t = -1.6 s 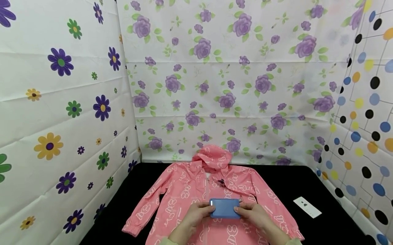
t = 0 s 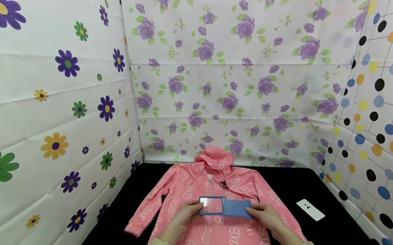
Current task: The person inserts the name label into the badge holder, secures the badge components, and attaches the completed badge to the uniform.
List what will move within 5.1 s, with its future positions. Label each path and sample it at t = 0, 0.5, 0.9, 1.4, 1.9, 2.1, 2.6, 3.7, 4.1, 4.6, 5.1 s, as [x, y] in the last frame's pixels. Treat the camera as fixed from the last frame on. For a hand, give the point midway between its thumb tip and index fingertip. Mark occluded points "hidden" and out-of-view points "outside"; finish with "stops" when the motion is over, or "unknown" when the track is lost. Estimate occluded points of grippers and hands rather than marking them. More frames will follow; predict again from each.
blue badge holder frame with clear window: [212, 206] [208, 201] [209, 201] [211, 202] [212, 202] [211, 201] [213, 204] [219, 209] [220, 209] [220, 209] [221, 212]
solid blue badge back plate: [238, 208] [240, 213] [241, 214] [241, 216] stops
left hand: [201, 201] [197, 199] [197, 198] [199, 199] [200, 199] [200, 198] [203, 200] [207, 204] [208, 205] stops
right hand: [243, 205] [247, 210] [246, 211] [247, 212] [250, 212] [252, 212] [263, 210] [297, 209] [304, 210] [303, 212] [303, 213]

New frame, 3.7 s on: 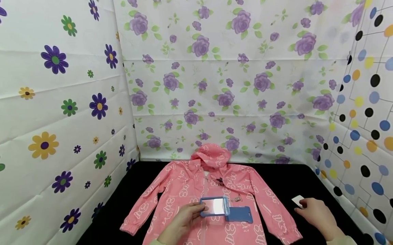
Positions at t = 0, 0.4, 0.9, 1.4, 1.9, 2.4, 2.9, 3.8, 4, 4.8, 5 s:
white printed name label: [300, 201] [303, 204] [302, 202] [300, 202] [299, 201] [300, 201] [301, 200] [304, 197] [301, 196] [298, 194] [292, 194]
right hand: [292, 206] [299, 206] [298, 208] [298, 209] [297, 210] [299, 209] [301, 205] [303, 193] [302, 192] [295, 194] [289, 194]

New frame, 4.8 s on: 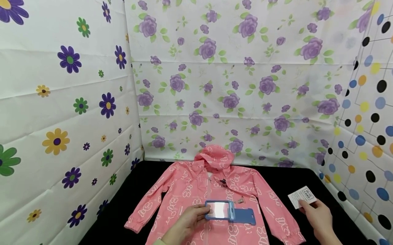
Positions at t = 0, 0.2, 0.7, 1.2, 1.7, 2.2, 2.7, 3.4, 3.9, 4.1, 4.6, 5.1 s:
blue badge holder frame with clear window: [219, 210] [220, 211] [221, 211] [221, 211] [222, 212] [222, 213] [222, 213] [224, 215] stops
white printed name label: [302, 197] [296, 198] [280, 199] [271, 202] [264, 206] [253, 208] [243, 214] [233, 215] [228, 216] stops
left hand: [208, 205] [209, 205] [209, 206] [210, 205] [211, 207] [210, 207] [210, 208] [212, 208] [213, 210] stops
right hand: [299, 197] [292, 197] [276, 195] [268, 197] [261, 201] [250, 204] [241, 207] [233, 211] [227, 212] stops

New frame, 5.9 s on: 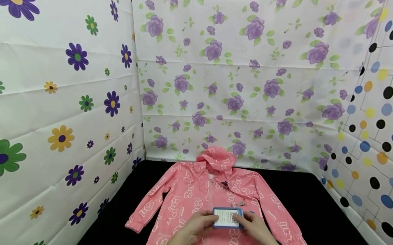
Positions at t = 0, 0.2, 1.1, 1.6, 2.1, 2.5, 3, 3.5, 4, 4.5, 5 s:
blue badge holder frame with clear window: [228, 217] [227, 217] [217, 204] [216, 203] [216, 205] [216, 205] [219, 206] stops
solid blue badge back plate: [250, 213] [250, 213] [250, 213] [242, 218] [241, 219] [243, 217] [249, 199] [247, 200] [250, 198] [250, 200] [245, 203]
white printed name label: [226, 217] [225, 217] [215, 204] [214, 203] [214, 205] [215, 205] [217, 206] stops
left hand: [216, 213] [215, 212] [206, 201] [205, 199] [205, 201] [205, 200] [207, 202] stops
right hand: [231, 211] [235, 208] [243, 203] [246, 212] [246, 216] [248, 213] [252, 198] [250, 198] [253, 197] [252, 198] [248, 200]

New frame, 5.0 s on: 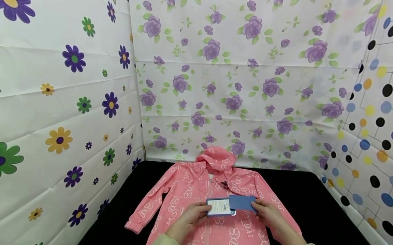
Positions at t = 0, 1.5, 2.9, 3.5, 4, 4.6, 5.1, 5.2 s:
solid blue badge back plate: [243, 203] [240, 207] [233, 214] [241, 210] stops
right hand: [248, 199] [246, 201] [241, 206] [248, 206] stops

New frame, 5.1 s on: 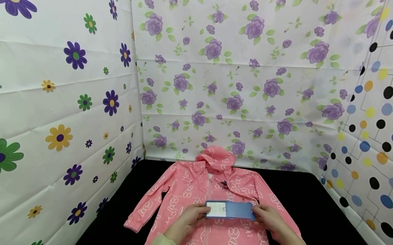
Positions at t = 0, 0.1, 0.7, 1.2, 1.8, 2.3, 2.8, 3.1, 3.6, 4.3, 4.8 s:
solid blue badge back plate: [240, 210] [239, 210] [232, 211] [230, 212] [229, 212] [228, 213] [228, 212] [227, 213] [223, 209] [218, 208] [215, 207]
right hand: [247, 207] [246, 206] [240, 208] [238, 209] [235, 209] [236, 210] [235, 210] [235, 210] [240, 201] [243, 198] [236, 200]

